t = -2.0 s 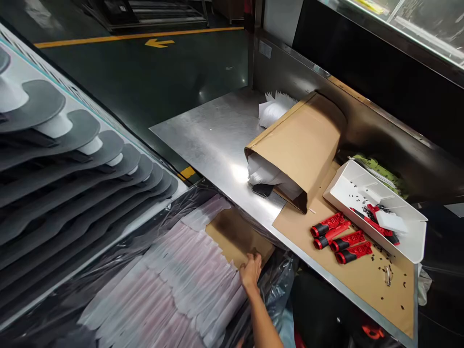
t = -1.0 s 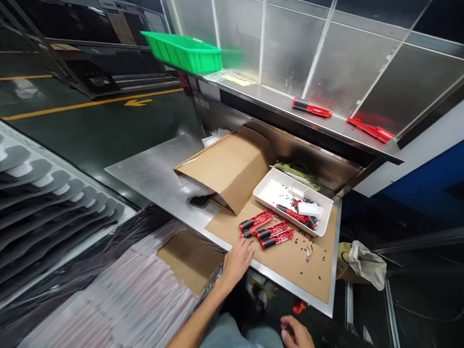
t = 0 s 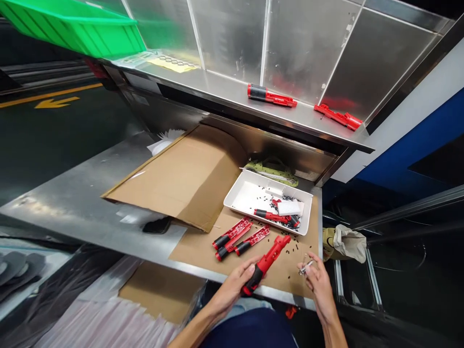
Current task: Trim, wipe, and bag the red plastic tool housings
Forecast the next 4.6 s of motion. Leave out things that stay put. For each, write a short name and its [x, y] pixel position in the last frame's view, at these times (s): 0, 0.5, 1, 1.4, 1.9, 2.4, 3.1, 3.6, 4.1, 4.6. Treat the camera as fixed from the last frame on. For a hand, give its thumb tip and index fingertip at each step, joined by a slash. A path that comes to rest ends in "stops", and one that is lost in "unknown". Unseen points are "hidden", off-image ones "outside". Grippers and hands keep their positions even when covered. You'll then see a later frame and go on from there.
red housing with black grip: [266, 264] [282, 250] [285, 253] [282, 253] [284, 256] [286, 258] [287, 258] [287, 260] [289, 259] [290, 257]
metal nail clipper: [307, 268] [325, 286] [307, 292] [292, 297] [287, 298] [287, 299] [286, 296] [292, 297] [290, 297] [299, 301]
left hand: [255, 264]/[263, 259] [273, 245]/[288, 238] [279, 250]/[290, 246] [279, 250]/[290, 249] [281, 250]/[291, 252] [284, 252]/[293, 255] [286, 250]/[296, 255] [286, 251]/[296, 256] [289, 253]/[296, 254] [289, 251]/[296, 252]
right hand: [306, 263]/[306, 253] [320, 299]/[307, 288] [301, 303]/[315, 292] [292, 303]/[297, 300] [289, 303]/[291, 300] [288, 303]/[291, 301] [289, 298]/[288, 300] [292, 300]/[294, 302] [290, 301]/[292, 297] [299, 308]/[305, 305]

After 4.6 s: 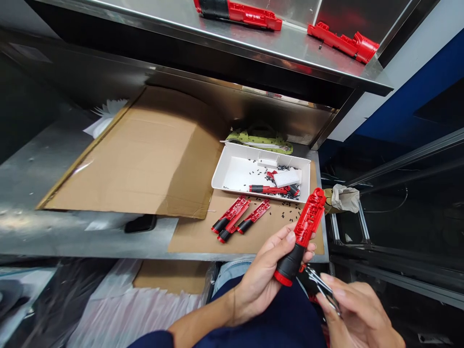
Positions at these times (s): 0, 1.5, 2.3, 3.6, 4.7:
red housing with black grip: [301, 237] [302, 237] [303, 241] [265, 225] [265, 225]
metal nail clipper: [321, 284] [310, 279] [311, 283] [327, 258] [319, 261]
left hand: [301, 234]/[307, 229] [302, 233]/[309, 228] [304, 235]/[314, 229] [256, 217]/[252, 212] [261, 208]/[266, 209]
right hand: [321, 290]/[331, 292] [310, 282]/[314, 281] [311, 285]/[316, 287] [322, 266]/[337, 255] [313, 268]/[331, 248]

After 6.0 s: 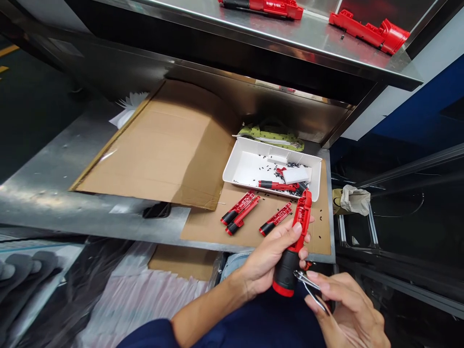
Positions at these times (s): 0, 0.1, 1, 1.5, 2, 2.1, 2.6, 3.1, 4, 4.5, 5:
red housing with black grip: [293, 244] [293, 244] [297, 242] [298, 239] [302, 246] [303, 247] [304, 245] [305, 241] [305, 235] [304, 232] [256, 209]
metal nail clipper: [310, 286] [310, 287] [311, 288] [314, 285] [315, 289] [316, 290] [318, 289] [316, 288] [317, 285] [319, 285] [327, 276]
left hand: [306, 224]/[314, 217] [307, 225]/[314, 220] [314, 228]/[318, 226] [315, 226]/[310, 232] [318, 231]/[312, 237] [319, 231]/[313, 237] [320, 232]/[313, 237] [324, 233]/[315, 237] [323, 233]/[315, 235] [322, 230]/[315, 233] [256, 226]/[257, 206]
right hand: [311, 291]/[316, 292] [311, 292]/[317, 293] [320, 291]/[324, 296] [316, 285]/[320, 288] [316, 288]/[320, 292] [315, 289]/[320, 294] [313, 294]/[322, 290] [315, 284]/[320, 291] [318, 283]/[321, 289] [322, 283]/[329, 284] [328, 283]/[344, 280]

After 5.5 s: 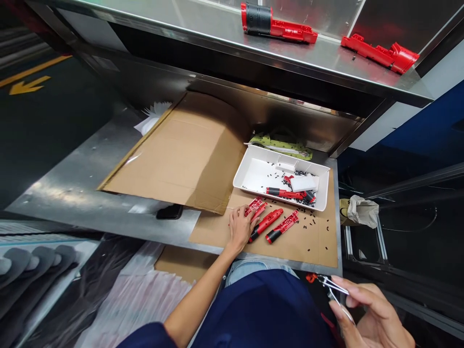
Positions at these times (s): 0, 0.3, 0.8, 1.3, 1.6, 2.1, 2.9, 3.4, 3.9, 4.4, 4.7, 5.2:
red housing with black grip: [254, 214] [241, 217] hidden [297, 243] [299, 246] [302, 249] [306, 252] [306, 259] [305, 259] [308, 259] [310, 258] [312, 258]
metal nail clipper: [334, 289] [337, 292] [328, 288] [314, 294] [313, 295] [312, 298] [320, 301] [316, 304] [335, 317] [319, 306] stops
left hand: [257, 217]/[257, 212] [238, 212]/[245, 216] [280, 213]/[294, 213] [314, 235]/[310, 231] [318, 237]/[312, 232] [322, 241]/[317, 232] [326, 244]/[320, 236] [330, 247]/[323, 239] [332, 249]/[323, 242] [333, 249]/[324, 240] [337, 252]/[326, 240] [339, 253]/[327, 240]
right hand: [333, 294]/[348, 291] [337, 298]/[355, 290] [322, 295]/[339, 277] [316, 298]/[326, 296] [314, 299]/[323, 297] [314, 300]/[321, 297] [326, 307]/[334, 305] [318, 303]/[323, 304] [331, 323]/[342, 317] [321, 306]/[326, 307] [322, 305]/[325, 307] [323, 304]/[332, 305]

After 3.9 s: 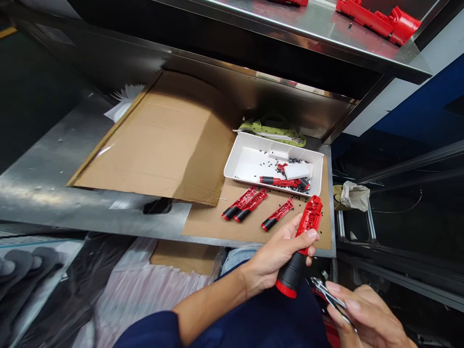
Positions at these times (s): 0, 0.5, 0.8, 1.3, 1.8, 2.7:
metal nail clipper: [330, 298] [315, 289] [315, 289] [318, 287] [328, 291] [328, 289]
right hand: [326, 303]/[337, 298] [316, 288]/[321, 289] [317, 287]/[320, 290] [318, 286]/[327, 288] [328, 296]/[340, 293] [326, 294]/[339, 294]

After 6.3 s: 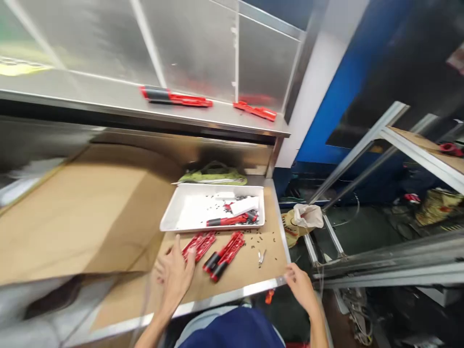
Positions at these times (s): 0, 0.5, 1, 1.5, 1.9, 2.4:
red housing with black grip: [193, 246] [181, 257] [156, 261] [220, 254] [211, 260] [211, 269]
metal nail clipper: [261, 258] [259, 258] [256, 258] [244, 274] [226, 283] [210, 298]
left hand: [190, 249]/[178, 237] [179, 261]/[176, 259] [148, 263]/[171, 257] [218, 245]/[234, 243] [216, 249]/[225, 248] [219, 255]/[228, 247]
right hand: [288, 274]/[287, 270] [256, 259]/[263, 257] [256, 252]/[259, 248] [251, 289]/[257, 273] [234, 299]/[242, 281] [220, 309]/[223, 300]

